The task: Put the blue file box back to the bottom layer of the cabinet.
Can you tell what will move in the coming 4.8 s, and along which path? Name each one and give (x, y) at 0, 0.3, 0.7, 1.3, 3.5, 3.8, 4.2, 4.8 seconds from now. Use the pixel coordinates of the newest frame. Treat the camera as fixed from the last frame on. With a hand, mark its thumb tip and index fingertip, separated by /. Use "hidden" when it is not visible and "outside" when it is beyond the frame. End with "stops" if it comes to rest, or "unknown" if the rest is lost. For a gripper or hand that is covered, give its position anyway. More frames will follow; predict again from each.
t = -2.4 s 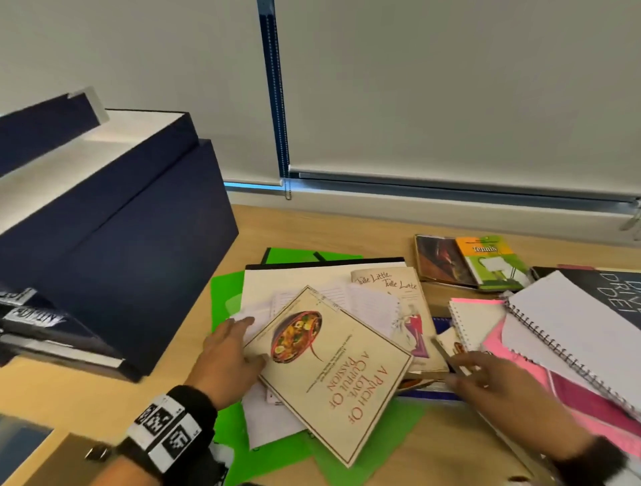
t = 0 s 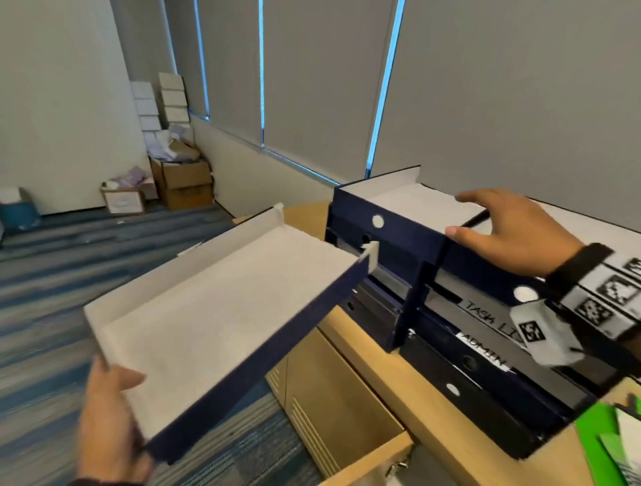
blue drawer with torn corner tabs: (230, 321) (254, 307) (272, 327) (287, 309) (382, 274) stops
blue drawer with missing back wall: (411, 210) (411, 210) (411, 210) (411, 210) (412, 485) (434, 453) (436, 451) (443, 445)
left hand: (167, 383)/(153, 338) (183, 349)/(161, 304) (209, 367)/(184, 325) (237, 337)/(202, 298) (301, 453)/(310, 484) (298, 436)/(311, 426) (300, 425)/(301, 409) (325, 425)/(313, 417)
right hand: (448, 230)/(456, 200) (412, 225)/(422, 200) (411, 240)/(422, 216) (415, 247)/(420, 228) outside (637, 310)/outside (639, 308)/outside (637, 307)/outside

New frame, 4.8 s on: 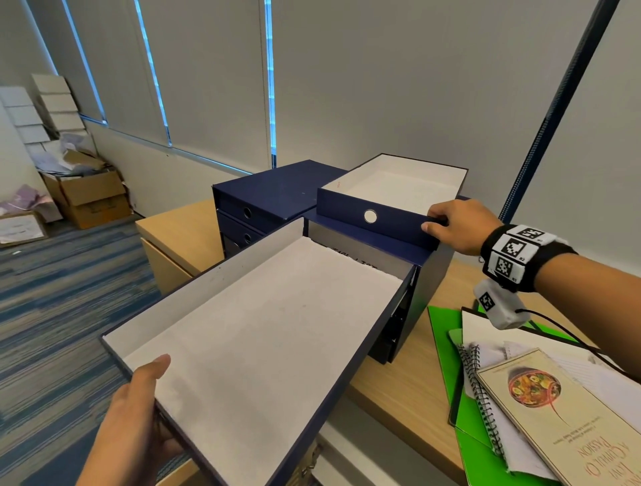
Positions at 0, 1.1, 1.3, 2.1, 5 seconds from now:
blue drawer with missing back wall: (262, 343) (257, 338) (267, 339) (260, 320) (352, 249)
blue drawer with white interior: (395, 191) (395, 191) (395, 191) (395, 191) (280, 368)
left hand: (168, 353)/(178, 359) (144, 334)/(170, 326) (162, 337)/(190, 326) (159, 316)/(147, 293) (224, 471)/(215, 457)
right hand: (423, 222)/(430, 227) (423, 223)/(429, 226) (424, 223)/(431, 226) (425, 225)/(429, 224) (406, 258)/(411, 243)

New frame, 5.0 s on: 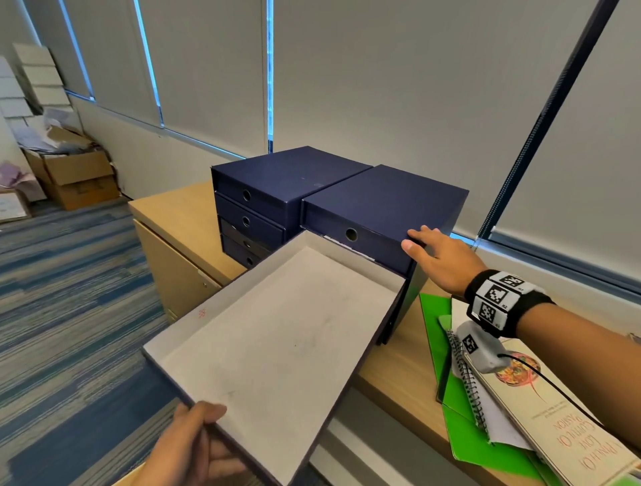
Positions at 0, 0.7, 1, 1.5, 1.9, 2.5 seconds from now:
blue four-drawer file box with white labels: (381, 225) (381, 225) (381, 225) (381, 225) (369, 238) (380, 232)
blue drawer with white interior: (280, 346) (342, 272) (347, 265) (346, 263) (346, 263) (355, 255)
left hand: (227, 439)/(216, 428) (338, 259)/(333, 280) (345, 264)/(345, 276) (326, 302)/(330, 300) (328, 300)/(332, 294) (353, 200)/(334, 193)
right hand: (405, 243)/(410, 230) (404, 242)/(409, 230) (407, 242)/(409, 228) (436, 214)/(437, 209) (421, 193)/(448, 186) (434, 217)/(443, 200)

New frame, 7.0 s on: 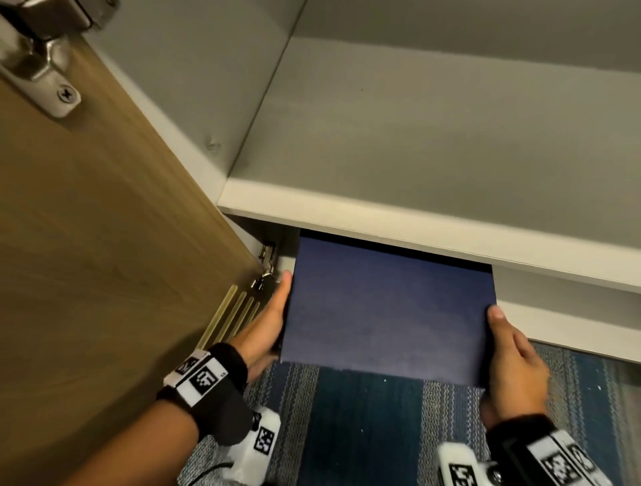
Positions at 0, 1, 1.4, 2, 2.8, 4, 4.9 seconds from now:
blue four-drawer file box with white labels: (389, 311) (342, 247) (335, 247) stops
left hand: (288, 273)/(321, 282) (296, 455)/(296, 403) outside/(314, 445) unknown
right hand: (492, 313)/(481, 309) (401, 253)/(403, 258) (379, 261)/(390, 271) unknown

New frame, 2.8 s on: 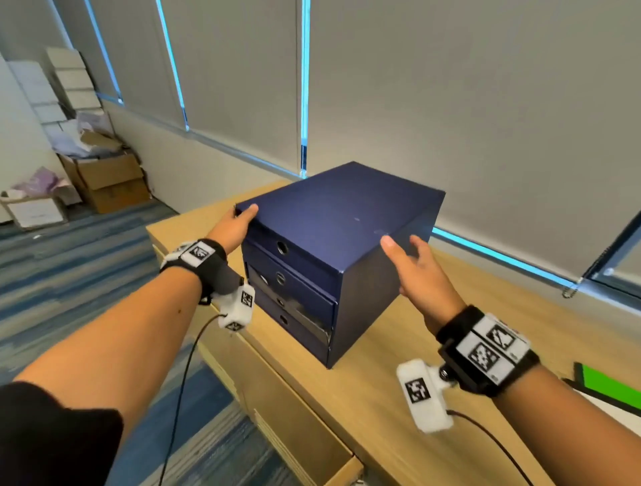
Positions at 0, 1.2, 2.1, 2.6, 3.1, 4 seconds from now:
blue four-drawer file box with loose tape: (335, 251) (355, 314) (388, 436) hidden hidden hidden
blue drawer with torn corner tabs: (280, 278) (433, 387) outside hidden hidden hidden
left hand: (255, 204)/(249, 208) (301, 408)/(325, 422) outside unknown
right hand: (385, 235)/(410, 229) (506, 313)/(497, 319) outside unknown

